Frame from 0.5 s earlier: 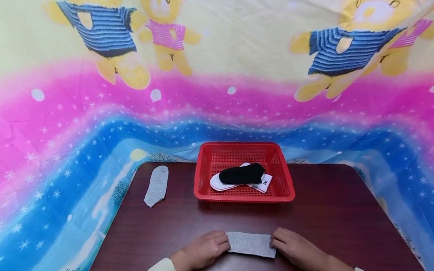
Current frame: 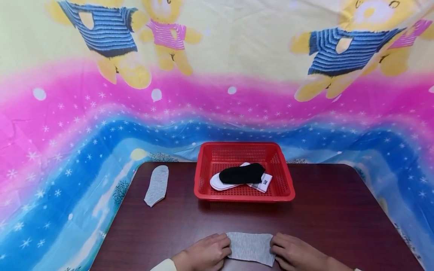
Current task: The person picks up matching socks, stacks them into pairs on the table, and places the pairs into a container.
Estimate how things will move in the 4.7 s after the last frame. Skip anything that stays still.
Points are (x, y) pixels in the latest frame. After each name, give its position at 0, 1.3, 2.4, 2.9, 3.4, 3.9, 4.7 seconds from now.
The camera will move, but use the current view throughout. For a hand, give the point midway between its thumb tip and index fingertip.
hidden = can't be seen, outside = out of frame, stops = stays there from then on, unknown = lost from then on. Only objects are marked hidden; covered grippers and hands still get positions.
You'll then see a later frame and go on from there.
gray ankle sock: (157, 186) (157, 186) (157, 186) (157, 192) (166, 202) (180, 214) (181, 216)
left hand: (228, 259) (189, 210) (159, 203) (163, 210) (180, 219) (188, 218) (163, 203)
right hand: (274, 259) (281, 206) (287, 205) (286, 205) (284, 205) (278, 203) (215, 220)

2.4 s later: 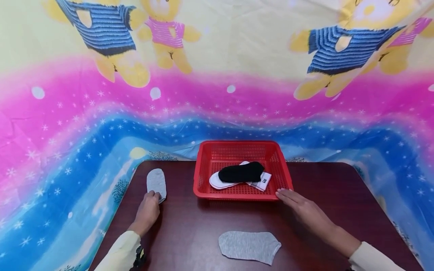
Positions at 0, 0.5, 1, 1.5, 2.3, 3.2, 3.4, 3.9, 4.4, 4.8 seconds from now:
gray ankle sock: (157, 184) (157, 190) (165, 200) (179, 212) (181, 215) (182, 215) (184, 215) (195, 214) (215, 216) (232, 216)
left hand: (159, 202) (163, 209) (179, 218) (187, 217) (162, 202) (165, 209) (167, 210) (181, 211) (201, 213) (215, 216)
right hand: (286, 204) (285, 203) (283, 203) (277, 201) (214, 219) (200, 216) (200, 214) (213, 214) (233, 213) (252, 211)

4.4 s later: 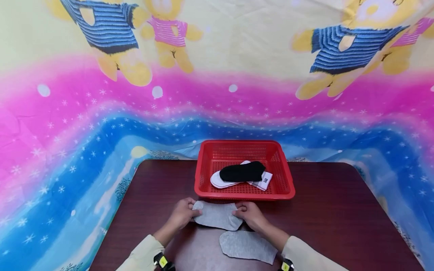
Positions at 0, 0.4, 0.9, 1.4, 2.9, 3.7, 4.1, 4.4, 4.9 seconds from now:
gray ankle sock: (217, 215) (234, 215) (243, 216) (244, 214) (246, 216) (247, 217) (248, 216) (247, 215) (249, 224)
left hand: (202, 212) (217, 215) (225, 219) (226, 213) (228, 216) (226, 216) (227, 215) (230, 213) (227, 220)
right hand: (235, 212) (253, 210) (262, 210) (264, 210) (268, 220) (268, 213) (269, 213) (269, 212) (273, 220)

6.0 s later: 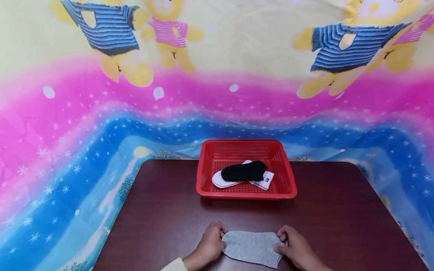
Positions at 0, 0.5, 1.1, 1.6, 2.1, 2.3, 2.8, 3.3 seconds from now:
gray ankle sock: (252, 248) (252, 249) (253, 244) (250, 222) (247, 193) (247, 184) (246, 172) (245, 171)
left hand: (228, 241) (227, 245) (232, 241) (229, 213) (227, 184) (227, 176) (230, 166) (229, 169)
right hand: (279, 244) (278, 248) (278, 242) (276, 215) (274, 185) (273, 176) (268, 164) (266, 164)

